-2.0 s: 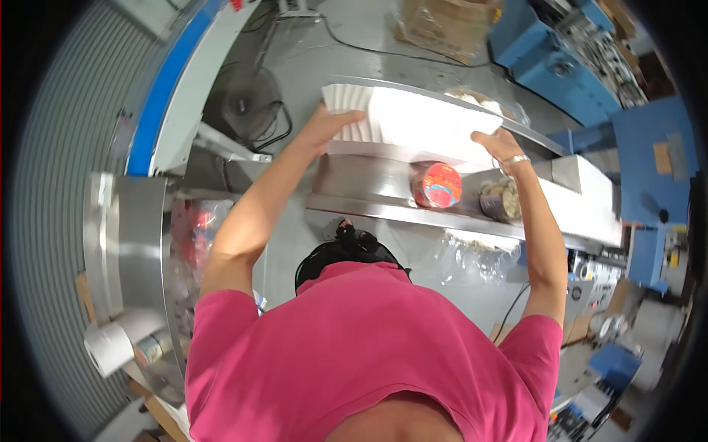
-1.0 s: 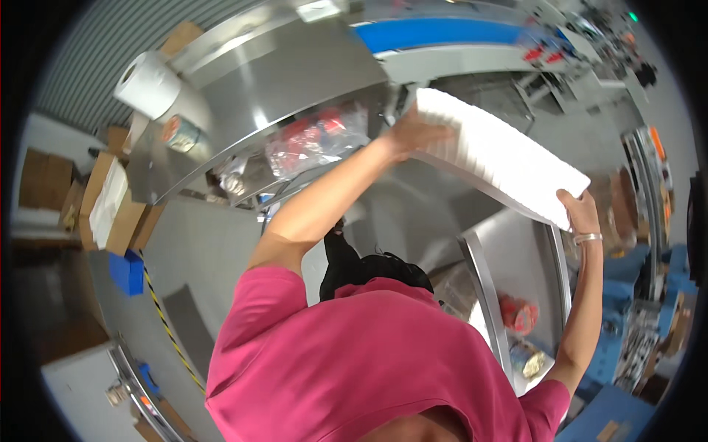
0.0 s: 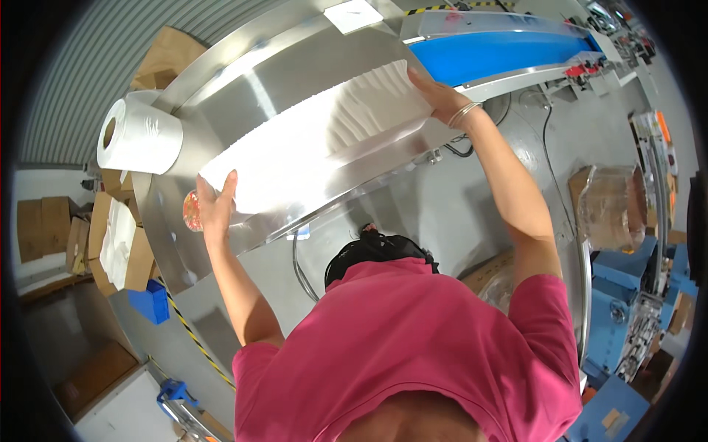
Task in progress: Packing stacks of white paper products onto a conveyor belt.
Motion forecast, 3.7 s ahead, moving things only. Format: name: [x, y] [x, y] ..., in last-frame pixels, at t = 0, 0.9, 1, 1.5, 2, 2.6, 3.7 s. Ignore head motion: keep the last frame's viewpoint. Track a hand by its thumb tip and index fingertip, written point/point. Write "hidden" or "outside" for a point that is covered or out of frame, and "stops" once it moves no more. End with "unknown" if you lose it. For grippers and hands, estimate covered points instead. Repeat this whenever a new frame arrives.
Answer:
long row of white napkins: [310, 144] [282, 134] [305, 127] [339, 114] [329, 84] [269, 158] [321, 132]
red can: [554, 338] [554, 338] [554, 338] [550, 339] [584, 340] [588, 364] hidden
left hand: [233, 173]/[211, 171] [397, 103]/[396, 83] [389, 93]/[386, 79] [371, 73]/[344, 59] [322, 66]/[323, 55] [345, 92]/[338, 80] [424, 102]/[385, 85]
right hand: [403, 78]/[403, 83] [421, 74]/[392, 88] [448, 94]/[430, 100] [545, 317]/[560, 322] [571, 326]/[579, 328] [589, 289]/[603, 283] [410, 114]/[399, 110]

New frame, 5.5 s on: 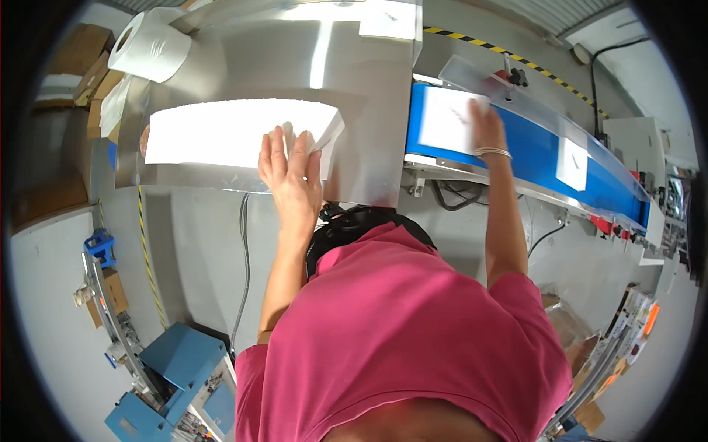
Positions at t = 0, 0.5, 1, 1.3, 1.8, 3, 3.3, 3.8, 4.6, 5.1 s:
long row of white napkins: [241, 133] [236, 131] [231, 135] [228, 131] [230, 134] [217, 131] [215, 134] [213, 129] [209, 129] [208, 133]
white napkin bundle: [450, 119] [611, 180] [611, 180] [611, 180] [611, 180] [611, 180] hidden hidden hidden hidden
white napkin bundle: hidden [347, 134] [614, 191] [614, 191] [614, 191] [614, 191] [614, 191] [614, 191] hidden hidden
white napkin bundle: hidden hidden hidden [322, 126] [552, 155] [552, 155] [552, 155] [552, 155] [552, 155] hidden
white napkin bundle: hidden hidden hidden hidden hidden [163, 147] [397, 110] [588, 159] stops
white napkin bundle: hidden hidden hidden hidden hidden hidden hidden [236, 122] [526, 131] [526, 131]
white napkin bundle: hidden hidden hidden hidden hidden hidden hidden hidden [240, 123] [448, 114]
left hand: [315, 155]/[306, 134] [318, 155]/[310, 134] [302, 153]/[300, 137] [307, 152]/[297, 131] [293, 154]/[292, 138] [290, 152]/[277, 132] [272, 149]/[262, 130] [282, 149]/[277, 133] [273, 148]/[267, 130] [255, 146]/[250, 130]
right hand: [458, 117]/[473, 111] [350, 132]/[344, 108] [447, 115]/[464, 95] [344, 133]/[342, 111] [445, 117]/[464, 95] [318, 131]/[310, 108] [435, 103]/[444, 109] [316, 132]/[309, 106] [304, 136]/[294, 104] [463, 106]/[489, 102]

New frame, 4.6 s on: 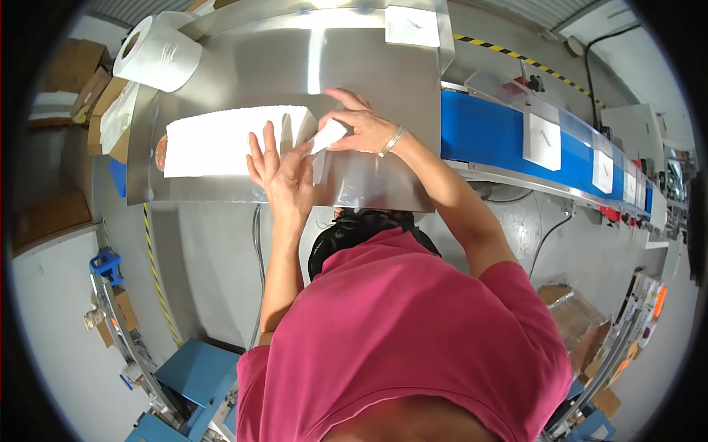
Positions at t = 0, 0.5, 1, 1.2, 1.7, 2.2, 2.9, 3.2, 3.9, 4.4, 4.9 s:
long row of white napkins: [237, 141] [235, 146] [228, 146] [230, 147] [227, 142] [227, 145] [222, 149] [224, 146] [218, 148] stops
white napkin bundle: [327, 136] [474, 120] [525, 130] [525, 130] [525, 130] [525, 130] [525, 130] [525, 130] hidden hidden hidden
white napkin bundle: hidden hidden [317, 134] [427, 121] [597, 167] [597, 167] [597, 167] [597, 167] [597, 167] hidden hidden
white napkin bundle: hidden hidden hidden hidden [264, 142] [465, 119] [591, 187] stops
white napkin bundle: hidden hidden hidden hidden hidden hidden [378, 126] [489, 126] [582, 174] stops
white napkin bundle: hidden hidden hidden hidden hidden hidden hidden hidden [444, 118] [585, 175] [585, 175]
white napkin bundle: hidden hidden hidden hidden hidden hidden hidden hidden hidden [258, 144] [468, 122]
left hand: [308, 160]/[301, 141] [287, 159]/[282, 142] [289, 159]/[266, 137] [276, 161]/[267, 142] [290, 163]/[285, 144] [272, 159]/[265, 141] [260, 159]/[249, 141] [263, 160]/[260, 142] [251, 159]/[243, 141] [262, 160]/[258, 142] [247, 157]/[242, 139]
right hand: [335, 146]/[323, 114] [480, 109]/[503, 104] [347, 132]/[345, 116] [448, 112]/[452, 115] [323, 148]/[311, 115] [481, 112]/[495, 111] [411, 112]/[418, 108] [464, 110]/[484, 96] [460, 108]/[469, 109] [294, 147]/[284, 113] [482, 114]/[503, 110]

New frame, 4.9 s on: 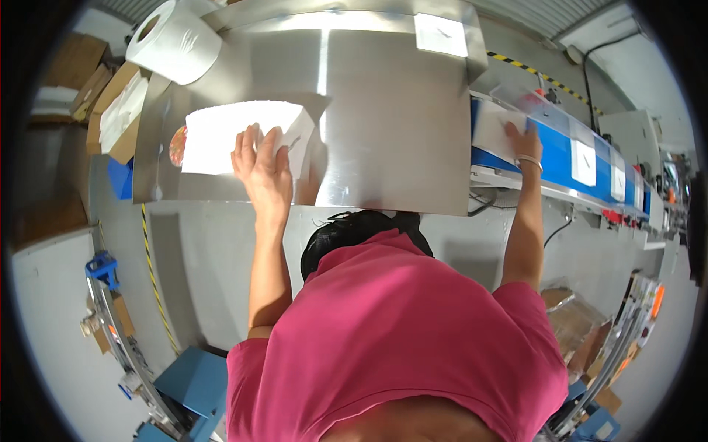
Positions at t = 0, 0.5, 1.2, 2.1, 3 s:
long row of white napkins: [246, 138] [236, 135] stops
white napkin bundle: [498, 130] [562, 153] [562, 153] [562, 153] hidden
white napkin bundle: hidden [300, 130] [525, 137] stops
white napkin bundle: hidden hidden [293, 128] [525, 137] [525, 137]
left hand: [281, 151]/[278, 131] [283, 151]/[274, 130] [271, 154]/[271, 137] [261, 152]/[258, 135] [248, 150]/[245, 132]
right hand: [504, 123]/[521, 120] [312, 133]/[306, 110] [429, 115]/[440, 90] [469, 110]/[489, 94] [502, 118]/[525, 110]

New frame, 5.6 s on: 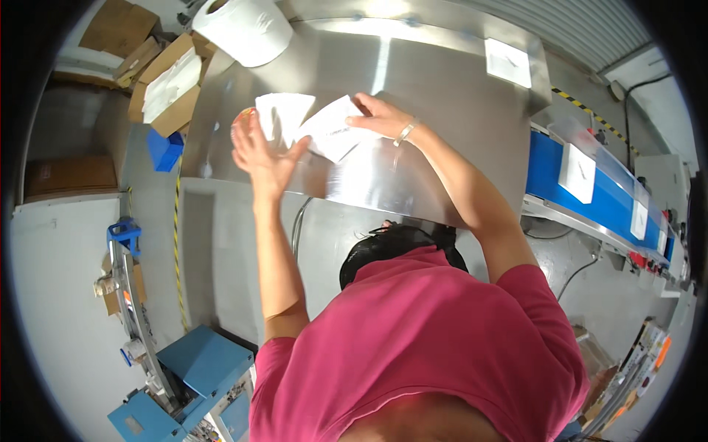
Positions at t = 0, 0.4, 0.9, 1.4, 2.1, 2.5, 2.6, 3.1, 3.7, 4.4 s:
long row of white napkins: [283, 117] [330, 116] [499, 161] [495, 160] [494, 150] [498, 155] [506, 163] [492, 171] [497, 172] [483, 156]
white napkin bundle: [335, 128] [508, 163] [579, 174] [660, 227] [660, 227] [660, 227] [660, 227] [660, 227] [660, 227] hidden
white napkin bundle: hidden hidden hidden hidden [536, 170] [543, 169] [560, 172] [622, 201] stops
white napkin bundle: hidden hidden hidden hidden hidden hidden hidden hidden [532, 168] [669, 242]
left hand: [305, 141]/[260, 110] [296, 130]/[266, 111] [457, 184]/[455, 151] [463, 185]/[476, 166] [459, 186]/[472, 165] [444, 171]/[450, 146] [446, 173]/[453, 145] [457, 197]/[470, 176] [448, 186]/[450, 156] [453, 188]/[466, 171]
right hand: [349, 121]/[348, 107] [466, 133]/[467, 140] [578, 168]/[594, 169] [493, 172]/[494, 142] [478, 171]/[477, 147] [515, 163]/[518, 153] [552, 162]/[554, 160] [523, 187]/[528, 155] [553, 163]/[560, 153] [483, 175]/[477, 143]

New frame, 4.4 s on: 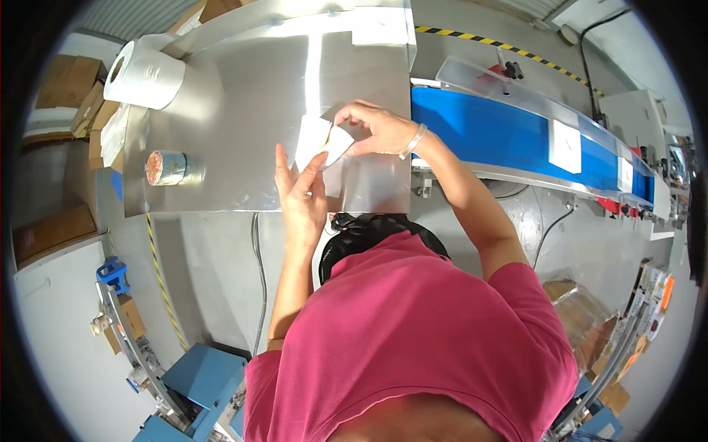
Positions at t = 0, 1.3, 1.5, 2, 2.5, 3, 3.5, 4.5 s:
long row of white napkins: [312, 140] [361, 127] [461, 139] [508, 134] [576, 150] [576, 150] hidden hidden
gold-topped can: hidden hidden hidden hidden [404, 429] [404, 429] [411, 428] [443, 425]
white napkin bundle: [337, 144] [540, 142] [575, 156] [612, 168] [612, 168] hidden hidden hidden
left hand: [317, 175]/[324, 156] [312, 151]/[322, 139] [398, 151]/[413, 144] [486, 115]/[486, 101] [389, 164]/[393, 158] [372, 246]/[379, 245] [390, 389]/[408, 393] [415, 420]/[407, 415]
right hand: [352, 154]/[338, 123] [550, 132]/[557, 133] [563, 134]/[575, 130] [517, 127]/[513, 125] [535, 181]/[554, 187] [411, 256]/[436, 265] [403, 421]/[408, 426] [384, 427]/[392, 431]

